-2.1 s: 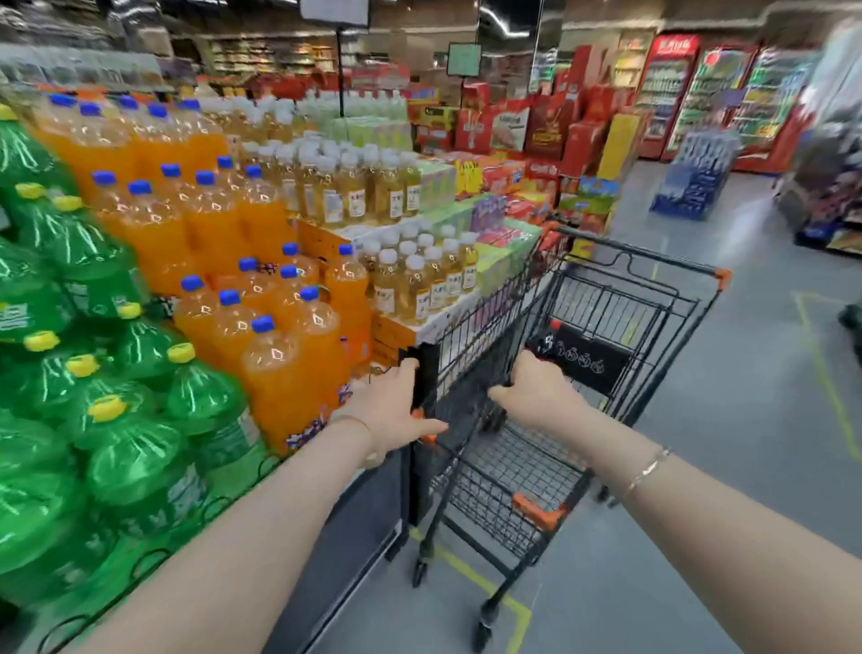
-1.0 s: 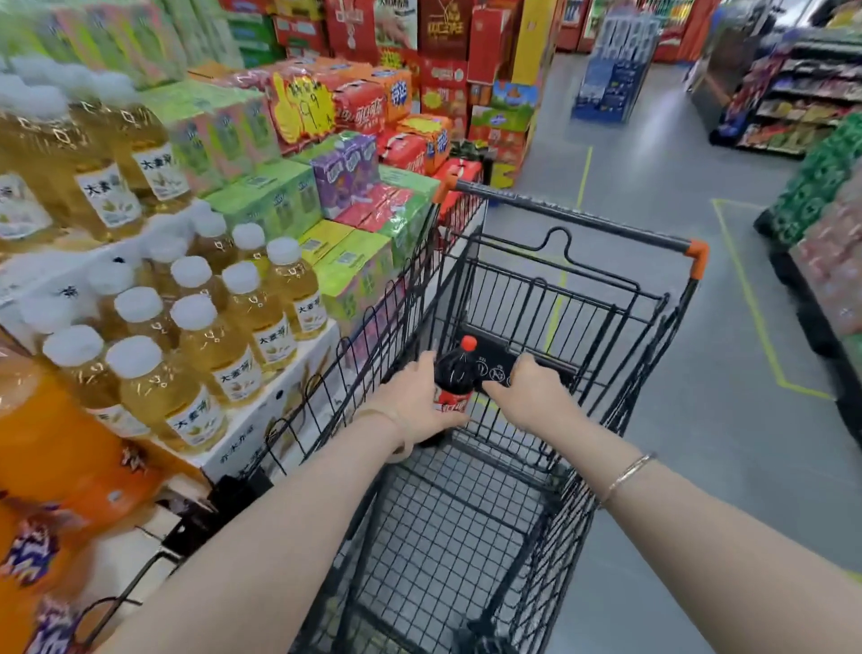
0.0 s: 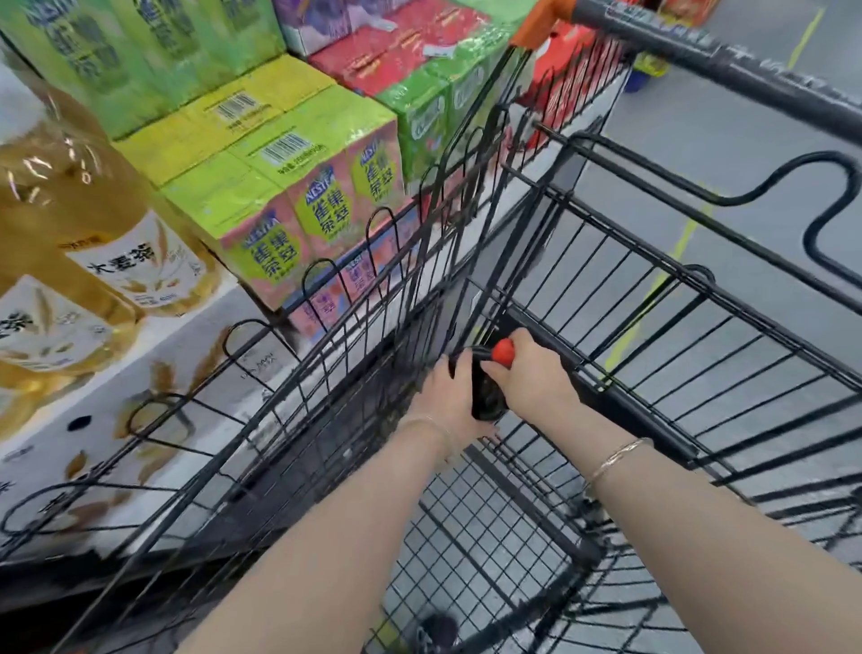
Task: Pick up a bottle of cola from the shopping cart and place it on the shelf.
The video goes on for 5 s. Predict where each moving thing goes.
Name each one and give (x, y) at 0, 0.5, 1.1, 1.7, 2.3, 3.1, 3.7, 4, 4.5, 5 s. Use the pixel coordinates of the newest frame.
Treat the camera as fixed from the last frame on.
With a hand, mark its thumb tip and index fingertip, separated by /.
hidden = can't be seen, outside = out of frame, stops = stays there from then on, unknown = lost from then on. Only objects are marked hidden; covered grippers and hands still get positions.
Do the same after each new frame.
large cola bottle with red cap: (488, 387) (474, 388) (455, 439) hidden hidden hidden hidden hidden hidden hidden
left hand: (495, 425)/(464, 345) (494, 424)/(450, 341) (483, 469)/(444, 361) unknown
right hand: (482, 359)/(506, 353) (468, 347)/(498, 344) (436, 372)/(466, 368) unknown

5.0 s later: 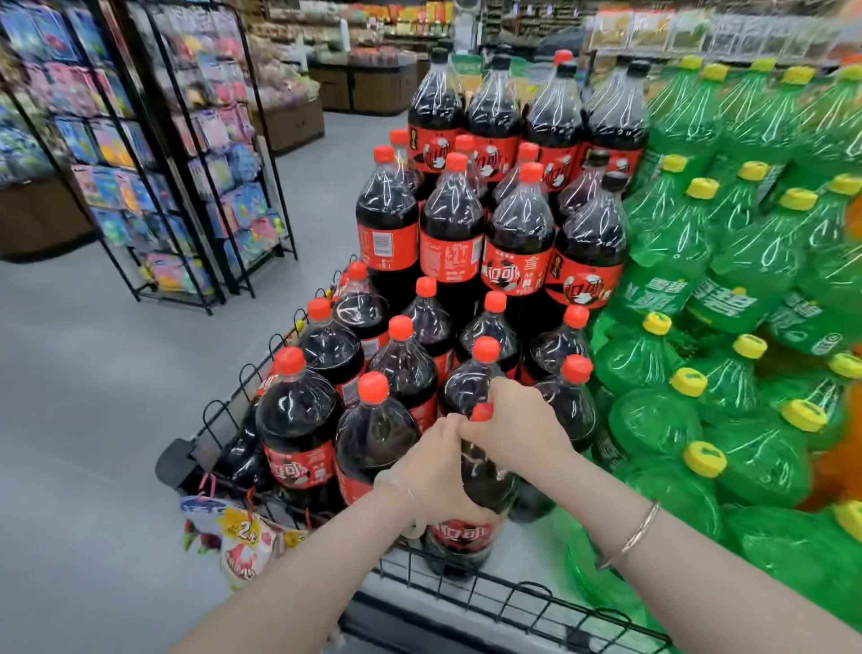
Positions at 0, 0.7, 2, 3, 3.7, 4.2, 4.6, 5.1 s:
large cola bottle with red cap: (469, 503) (468, 505) (484, 470) stops
large cola bottle with red cap: (248, 449) (248, 449) (248, 449) (248, 449) (248, 449) (299, 407) (289, 400) (246, 330)
left hand: (503, 514)/(476, 434) (478, 513)/(474, 420) (149, 394)/(165, 328) (181, 263)/(209, 235) (288, 288)/(309, 282) (318, 326)/(339, 330) (314, 338)/(333, 343) (290, 310)/(295, 302)
right hand: (458, 413)/(498, 415) (464, 409)/(483, 405) (139, 344)/(189, 327) (196, 250)/(226, 254) (295, 297)/(313, 301) (314, 330)/(336, 336) (321, 335)/(334, 343) (305, 314)/(314, 321)

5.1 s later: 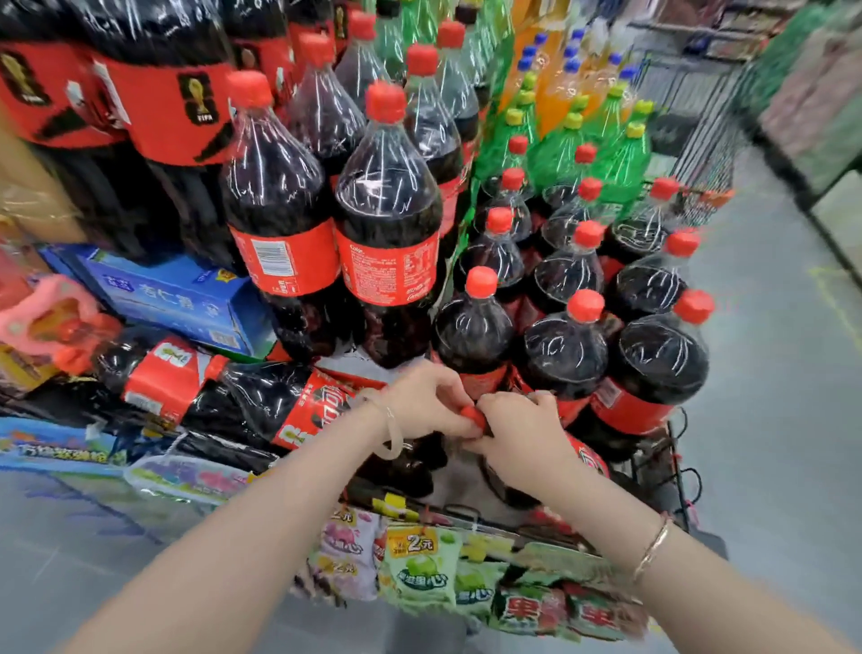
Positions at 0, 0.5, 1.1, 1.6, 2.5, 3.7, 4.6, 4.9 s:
large cola bottle with red cap: (566, 472) (653, 491) (685, 491) (662, 479) stops
large cola bottle with red cap: (317, 411) (317, 411) (317, 411) (317, 411) (317, 411) (356, 432) (467, 438) (517, 449)
left hand: (480, 433)/(473, 418) (688, 405)/(688, 378) (735, 424)/(731, 383) (652, 347)/(639, 318) (231, 360)/(213, 336) (286, 351)/(267, 347) (463, 466)/(461, 370) (520, 479)/(514, 381)
right hand: (464, 421)/(474, 408) (645, 397)/(663, 405) (690, 409)/(722, 405) (603, 353)/(637, 286) (244, 375)/(265, 341) (276, 361)/(301, 347) (447, 356)/(483, 347) (504, 362)/(547, 355)

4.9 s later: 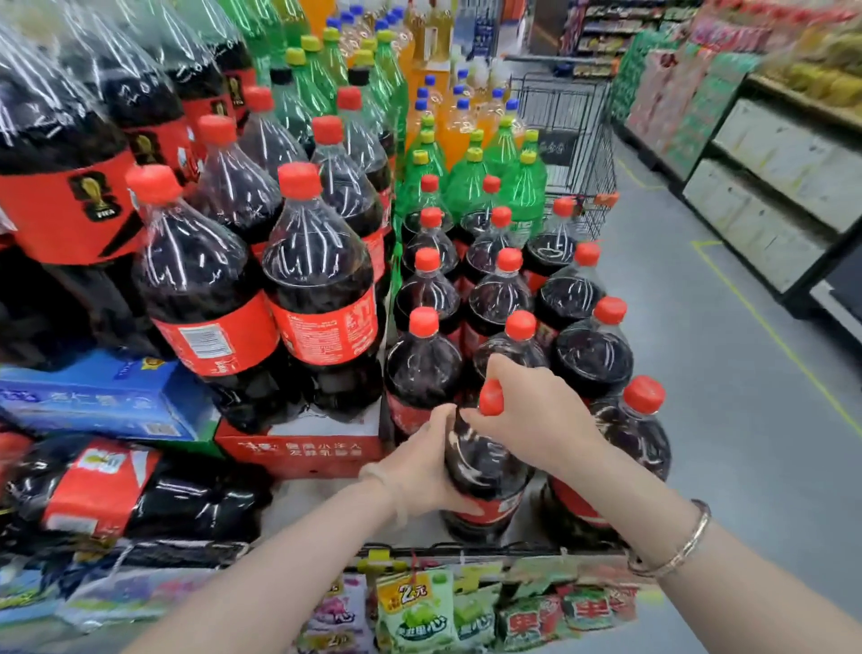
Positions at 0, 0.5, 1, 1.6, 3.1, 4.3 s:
large cola bottle with red cap: (485, 475) (524, 478) (522, 476) (511, 474) hidden hidden
large cola bottle with red cap: (108, 490) (108, 490) (108, 490) (108, 490) (136, 499) (186, 497)
left hand: (494, 506)/(470, 412) (532, 508)/(508, 405) (525, 503)/(504, 404) (511, 504)/(483, 398) (67, 493)/(19, 499) (140, 499)/(98, 447)
right hand: (456, 401)/(493, 387) (506, 406)/(547, 389) (502, 398)/(543, 379) (483, 405)/(522, 384) outside (31, 463)/(29, 444)

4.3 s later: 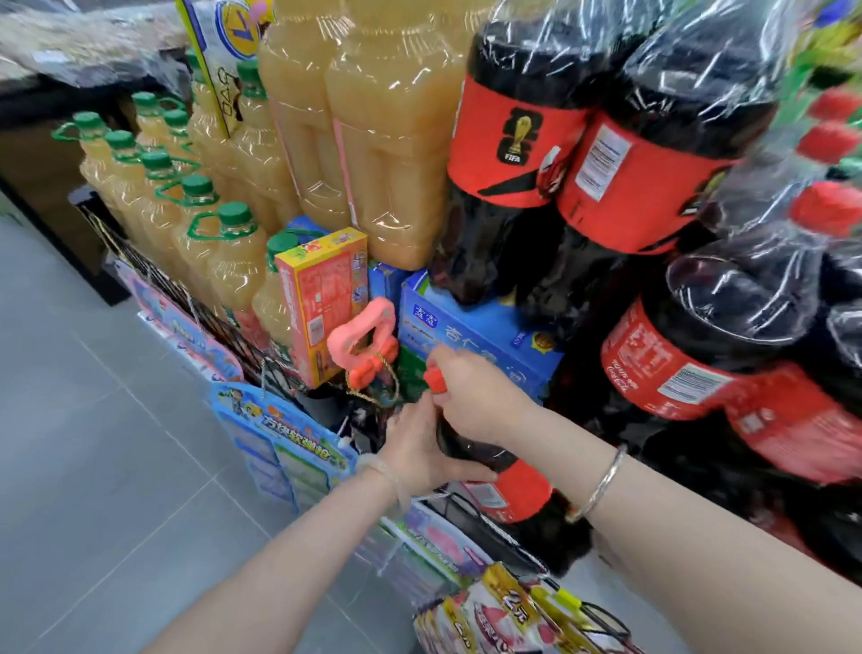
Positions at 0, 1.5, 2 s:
large cola bottle with red cap: (501, 479) outside outside
left hand: (499, 475)/(463, 394) outside outside
right hand: (439, 391)/(434, 369) outside outside

